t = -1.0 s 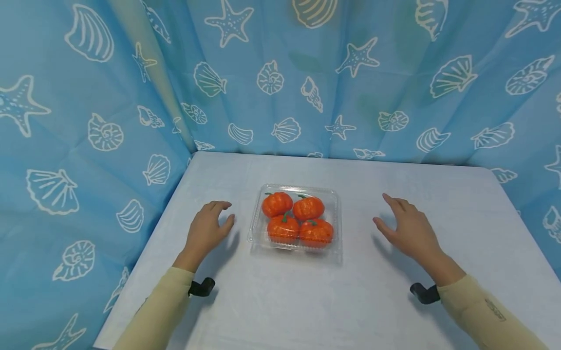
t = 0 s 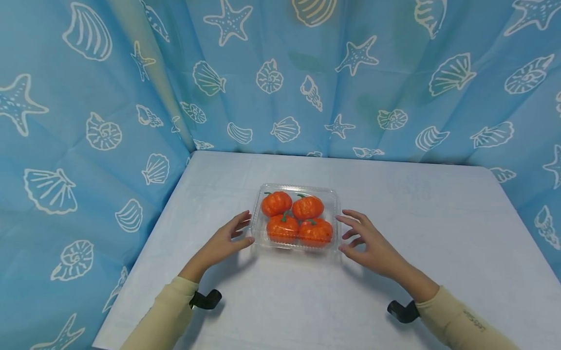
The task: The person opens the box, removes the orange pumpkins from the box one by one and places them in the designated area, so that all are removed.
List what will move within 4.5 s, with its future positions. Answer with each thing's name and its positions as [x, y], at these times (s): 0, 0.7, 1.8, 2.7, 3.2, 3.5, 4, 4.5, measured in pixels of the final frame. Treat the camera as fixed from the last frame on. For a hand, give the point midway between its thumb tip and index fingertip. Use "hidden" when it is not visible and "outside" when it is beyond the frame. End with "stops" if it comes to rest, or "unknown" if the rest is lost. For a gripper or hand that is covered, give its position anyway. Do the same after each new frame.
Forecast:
right hand: [338, 231] [329, 231] [325, 228] stops

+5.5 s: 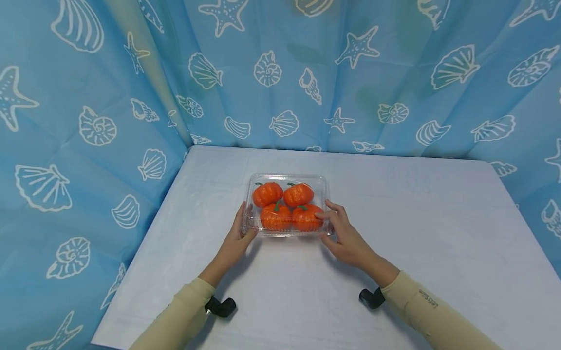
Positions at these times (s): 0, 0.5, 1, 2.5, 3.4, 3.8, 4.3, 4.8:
right hand: [321, 223] [322, 222] [322, 223] [325, 225] [327, 223] [330, 215] [334, 194] [337, 173]

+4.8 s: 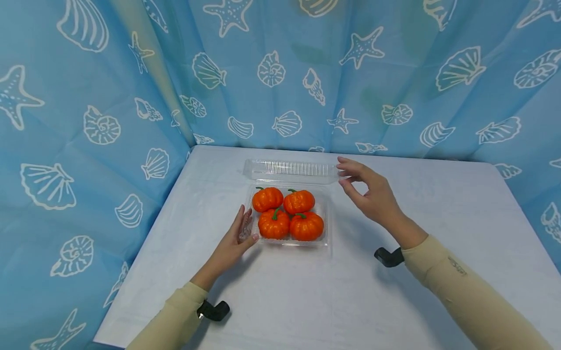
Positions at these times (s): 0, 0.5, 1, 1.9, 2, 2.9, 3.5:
right hand: [340, 174] [339, 164] [338, 155] [336, 145] [337, 146] [332, 166] [331, 173]

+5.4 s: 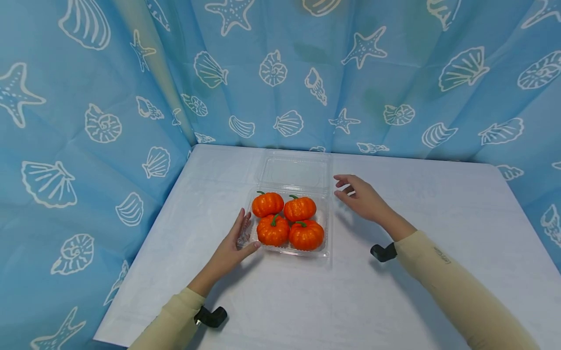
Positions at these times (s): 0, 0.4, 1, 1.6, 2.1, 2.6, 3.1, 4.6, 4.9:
small orange pumpkin: [307, 235] [307, 235] [307, 235] [307, 235] [306, 236] [306, 236] [306, 233] [321, 216] [326, 214]
right hand: [336, 185] [331, 202] [318, 221] [310, 231] [310, 233] [310, 234] [311, 233] [326, 218] [332, 214]

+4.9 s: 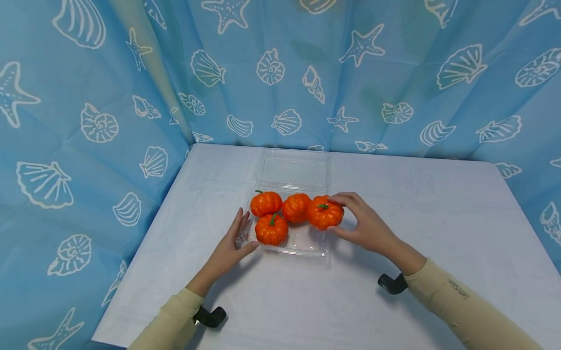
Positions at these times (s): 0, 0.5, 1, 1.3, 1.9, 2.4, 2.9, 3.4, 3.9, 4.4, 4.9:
small orange pumpkin: [324, 213] [332, 208] [346, 200] [354, 198] [359, 195] stops
right hand: [331, 213] [338, 209] [352, 201] [359, 199] [364, 196] [364, 195] [364, 195] [367, 192] [363, 189] [345, 188] [328, 190]

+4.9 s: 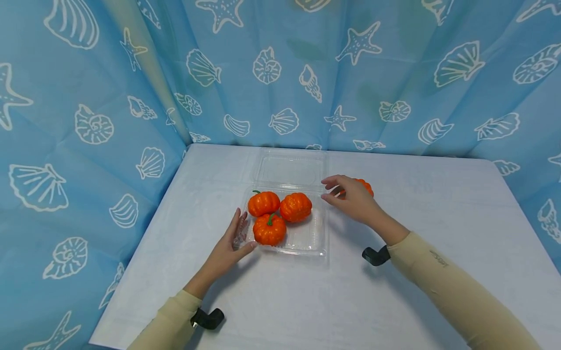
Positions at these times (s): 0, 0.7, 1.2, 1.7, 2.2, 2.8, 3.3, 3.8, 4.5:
right hand: [325, 189] [304, 192] [298, 197] [300, 207] [298, 211] [298, 211] [297, 215] [299, 215] [303, 213]

